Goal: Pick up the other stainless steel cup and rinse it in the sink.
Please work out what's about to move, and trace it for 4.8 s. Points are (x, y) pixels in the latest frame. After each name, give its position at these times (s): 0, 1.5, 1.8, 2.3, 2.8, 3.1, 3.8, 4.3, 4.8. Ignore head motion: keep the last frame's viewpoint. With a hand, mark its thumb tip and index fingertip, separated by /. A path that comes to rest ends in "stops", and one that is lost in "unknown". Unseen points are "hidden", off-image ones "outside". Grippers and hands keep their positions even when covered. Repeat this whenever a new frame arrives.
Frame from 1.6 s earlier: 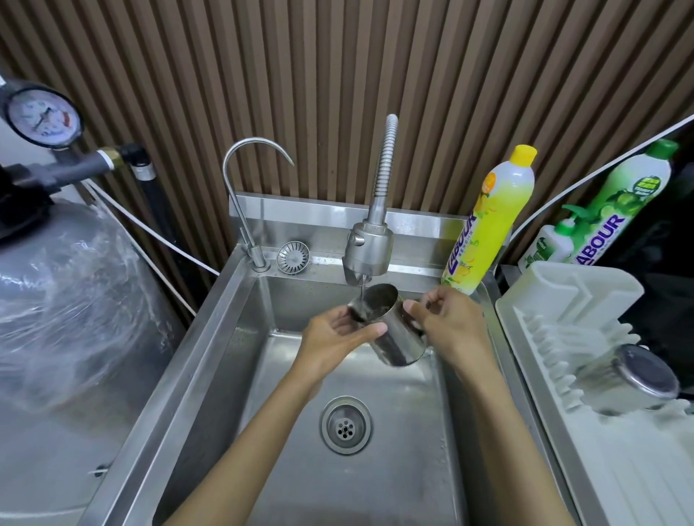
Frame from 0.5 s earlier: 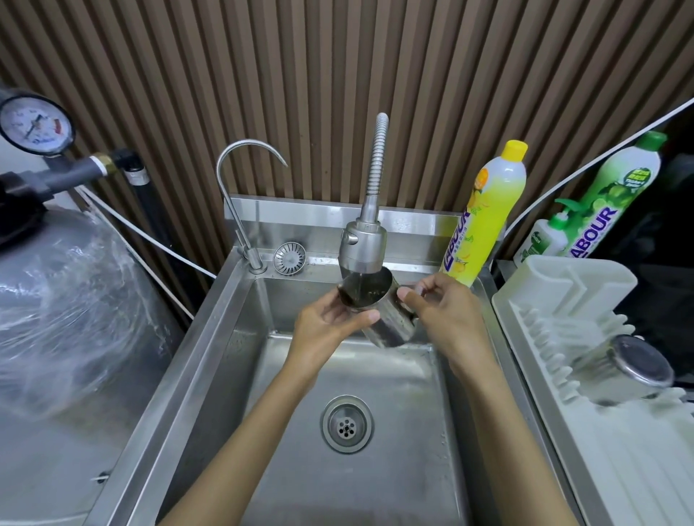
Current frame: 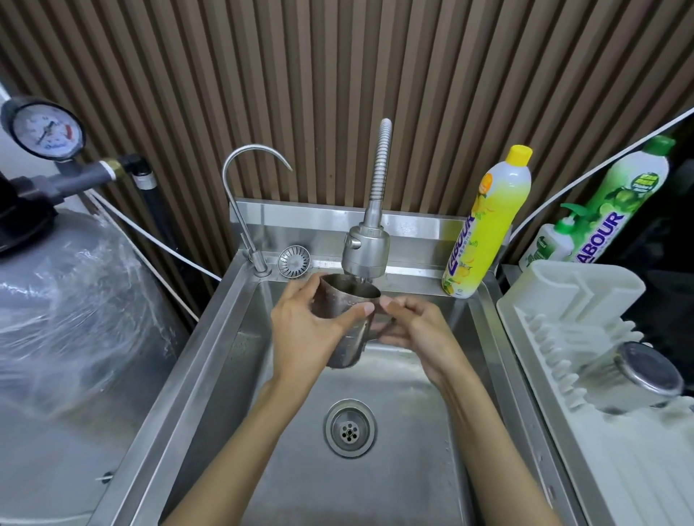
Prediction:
stainless steel cup with handle: (346, 319) (388, 303) (352, 284) (364, 332) (352, 298) (360, 331) (345, 309) (388, 301) (345, 292)
left hand: (373, 305)/(341, 278) (390, 315)/(372, 283) (383, 300)/(345, 245) (372, 314)/(358, 303) (381, 293)/(344, 254) (377, 306)/(357, 296) (372, 298)/(342, 271) (383, 309)/(364, 275) (370, 306)/(338, 259)
right hand: (378, 300)/(386, 310) (403, 274)/(420, 287) (384, 284)/(389, 292) (386, 298)/(401, 319) (387, 287)/(392, 298) (387, 295)/(397, 314) (377, 288)/(384, 301) (402, 272)/(415, 284) (375, 296)/(372, 303)

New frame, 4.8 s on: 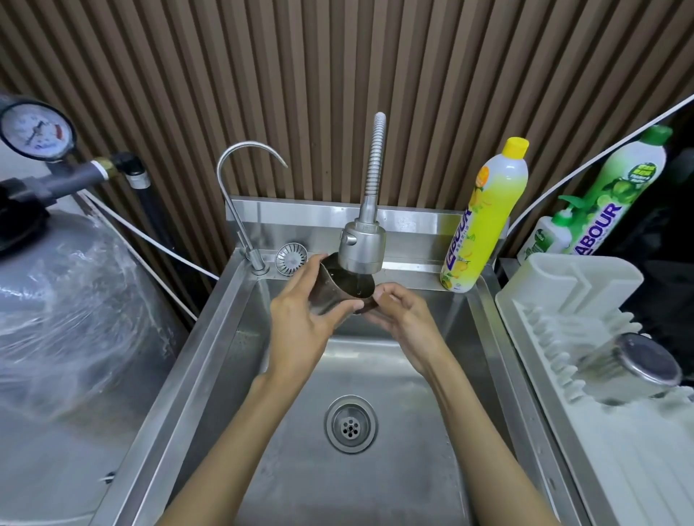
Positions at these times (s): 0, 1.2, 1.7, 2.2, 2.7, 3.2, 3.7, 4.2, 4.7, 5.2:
stainless steel cup with handle: (342, 289) (337, 295) (382, 309) (335, 271) (379, 313) (351, 284) (353, 316) (360, 297) (379, 283) (364, 306)
left hand: (367, 302)/(335, 255) (366, 287)/(329, 248) (373, 319)/(364, 287) (369, 288)/(339, 240) (366, 321)/(359, 290) (369, 291)/(344, 243) (356, 342)/(347, 315) (341, 338)/(347, 327) (363, 350)/(361, 339) (395, 328)/(358, 296)
right hand: (372, 292)/(369, 299) (374, 287)/(363, 292) (399, 279)/(412, 293) (373, 276)/(379, 283) (395, 286)/(411, 297) (386, 274)/(396, 281) (362, 296)/(365, 298) (353, 318)/(347, 304) (376, 309)/(367, 299) (393, 303)/(405, 307)

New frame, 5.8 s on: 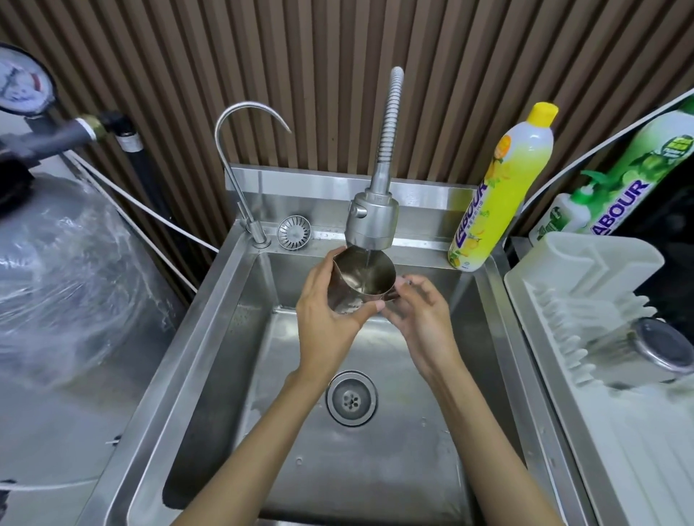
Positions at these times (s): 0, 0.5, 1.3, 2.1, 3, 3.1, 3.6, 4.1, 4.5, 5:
stainless steel cup with handle: (360, 281) (389, 299) (368, 309) (360, 302) (348, 301) (359, 314) (375, 264) (358, 303) (394, 281) (350, 277)
left hand: (389, 303)/(350, 245) (402, 307)/(383, 284) (393, 307)/(362, 284) (387, 295)/(357, 271) (383, 298)/(332, 259) (386, 302)/(338, 273) (389, 292)/(357, 237) (389, 287)/(348, 260) (400, 295)/(378, 267) (380, 286)/(335, 241)
right hand: (393, 280)/(400, 286) (412, 271)/(428, 286) (403, 282)/(409, 293) (398, 280)/(398, 289) (385, 283)/(382, 293) (392, 282)/(393, 293) (409, 263)/(418, 268) (393, 278)/(390, 290) (418, 260)/(430, 270) (380, 281)/(377, 292)

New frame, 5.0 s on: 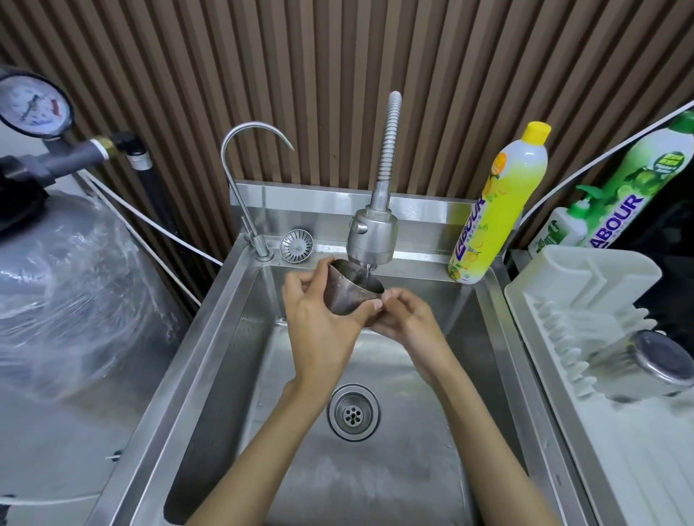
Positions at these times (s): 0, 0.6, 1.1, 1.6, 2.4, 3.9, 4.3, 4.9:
stainless steel cup with handle: (351, 291) (379, 279) (354, 294) (381, 286) (395, 307) (358, 271) (364, 318) (366, 277)
left hand: (380, 299)/(337, 255) (391, 304)/(362, 260) (384, 296)/(346, 254) (392, 311)/(366, 267) (395, 328)/(383, 298) (385, 290)/(344, 233) (382, 297)/(357, 281) (393, 293)/(347, 236)
right hand: (380, 294)/(378, 305) (408, 270)/(406, 274) (387, 297)/(377, 304) (412, 278)/(406, 281) (417, 280)/(422, 283) (387, 277)/(391, 283) (395, 286)/(402, 302) (405, 275)/(402, 280)

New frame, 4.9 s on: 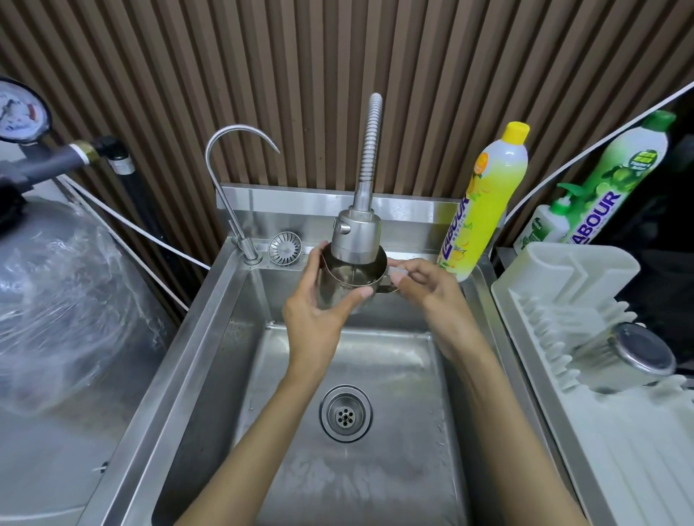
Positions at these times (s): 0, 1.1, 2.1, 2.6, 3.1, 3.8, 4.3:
stainless steel cup with handle: (351, 277) (344, 273) (353, 276) (349, 313) (368, 282) (353, 310) (365, 273)
left hand: (378, 292)/(331, 237) (370, 295)/(337, 237) (372, 302)/(334, 241) (373, 293)/(331, 275) (383, 310)/(354, 264) (378, 291)/(344, 272) (380, 299)/(349, 247)
right hand: (390, 274)/(388, 279) (382, 268)/(384, 276) (385, 282)/(383, 286) (381, 281)/(380, 295) (399, 281)/(405, 287) (384, 279)/(385, 291) (397, 270)/(404, 276)

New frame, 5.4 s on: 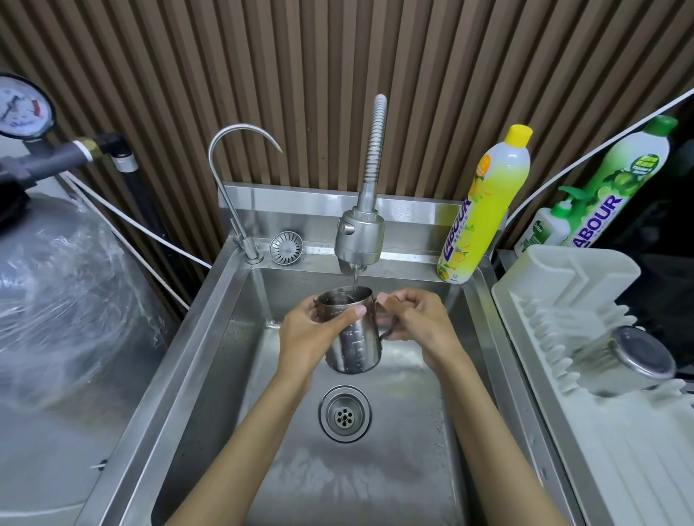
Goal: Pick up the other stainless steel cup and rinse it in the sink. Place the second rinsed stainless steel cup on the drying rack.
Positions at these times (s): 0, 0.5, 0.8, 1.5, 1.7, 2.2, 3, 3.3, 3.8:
stainless steel cup with handle: (349, 330) (361, 284) (346, 278) (386, 306) (373, 284) (353, 312) (480, 323) (669, 369) outside
left hand: (364, 312)/(346, 298) (372, 310)/(343, 262) (367, 298)/(336, 241) (378, 333)/(365, 300) (375, 313)/(355, 275) (354, 305)/(361, 326) (477, 351)/(471, 307) (595, 342)/(610, 325) (658, 399)/(663, 368)
right hand: (376, 294)/(381, 305) (395, 277)/(396, 284) (378, 287)/(376, 288) (394, 283)/(397, 291) (392, 267)/(393, 264) (365, 319)/(349, 310) (459, 330)/(504, 295) (633, 369)/outside (647, 392)/outside

